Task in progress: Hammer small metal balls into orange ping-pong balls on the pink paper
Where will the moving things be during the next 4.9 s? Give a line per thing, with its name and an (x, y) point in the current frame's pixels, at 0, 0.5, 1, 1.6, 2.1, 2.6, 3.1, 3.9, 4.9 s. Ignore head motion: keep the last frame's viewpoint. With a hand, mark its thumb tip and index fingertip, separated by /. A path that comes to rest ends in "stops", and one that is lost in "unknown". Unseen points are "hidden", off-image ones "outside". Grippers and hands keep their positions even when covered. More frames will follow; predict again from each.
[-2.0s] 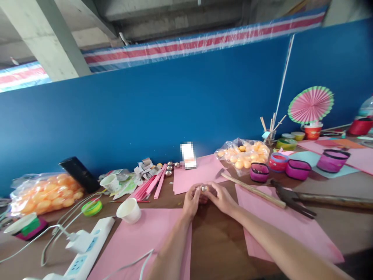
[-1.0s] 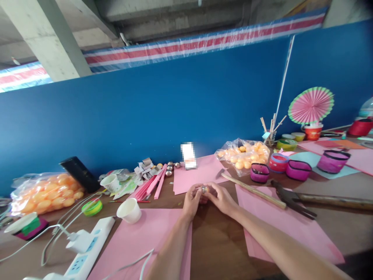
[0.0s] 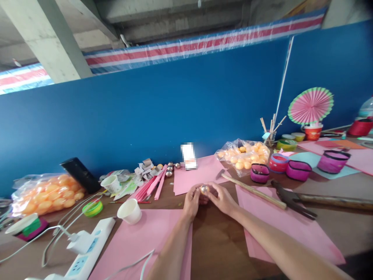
left hand: (200, 188)/(204, 185) (202, 189)/(204, 185) (203, 189)/(205, 186) (204, 190)/(205, 187) (204, 190)/(205, 186) (206, 192)/(206, 186) (205, 191)/(207, 188) (207, 192)/(207, 186) (204, 189)/(208, 187)

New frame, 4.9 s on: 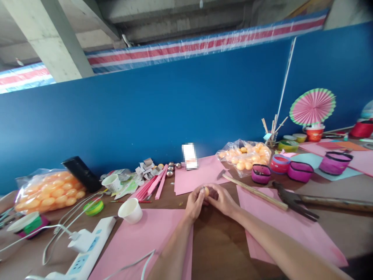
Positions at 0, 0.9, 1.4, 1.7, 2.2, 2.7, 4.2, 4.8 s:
orange ball with metal studs: (205, 191) (205, 192) (205, 191) (205, 191) (191, 184) (192, 185) (197, 186) (198, 186)
left hand: (205, 190)/(209, 187) (204, 190)/(206, 183) (205, 191)/(203, 182) (205, 191)/(204, 184) (189, 184)/(189, 179) (191, 185)/(190, 179) (201, 188)/(195, 178) (202, 189)/(197, 180)
right hand: (208, 197)/(205, 186) (207, 197)/(206, 189) (208, 196)/(206, 189) (208, 195)/(207, 188) (217, 184)/(213, 181) (216, 191)/(210, 190) (212, 192)/(211, 194) (215, 190)/(213, 190)

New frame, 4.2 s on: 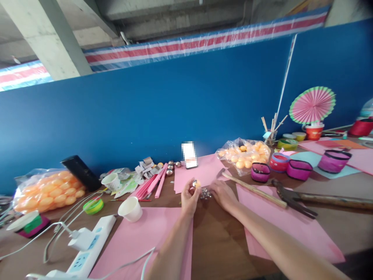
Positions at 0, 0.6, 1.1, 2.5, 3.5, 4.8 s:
orange ball with metal studs: (196, 184) (198, 185) (198, 185) (200, 187) (203, 187) (204, 188)
left hand: (200, 187)/(194, 177) (201, 187)/(196, 179) (201, 188)/(196, 179) (204, 189)/(198, 179) (207, 192)/(204, 181) (206, 194)/(205, 183)

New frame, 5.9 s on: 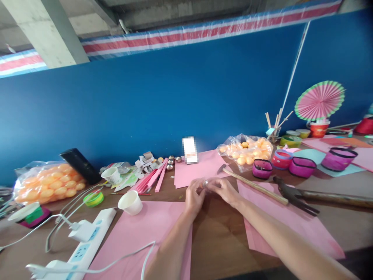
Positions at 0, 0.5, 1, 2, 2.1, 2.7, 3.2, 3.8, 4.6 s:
orange ball with metal studs: (205, 184) (204, 183) (204, 183) (204, 183) (204, 183) (203, 183) (191, 179) stops
small hammer with light wooden handle: (254, 185) (254, 185) (254, 185) (254, 185) (254, 185) (254, 185) (253, 185) (235, 181) (227, 183)
left hand: (204, 190)/(206, 179) (204, 190)/(206, 179) (204, 190)/(206, 178) (205, 184)/(204, 178) (206, 184)/(204, 179) (206, 185)/(205, 178) (196, 180)/(189, 172) (196, 181)/(189, 174) (197, 182)/(192, 176)
right hand: (209, 185)/(208, 189) (208, 186)/(208, 181) (209, 185)/(205, 180) (209, 184)/(206, 179) (209, 185)/(206, 179) (209, 186)/(205, 180) (237, 175)/(233, 173) (219, 176)/(215, 171) (214, 181)/(208, 174)

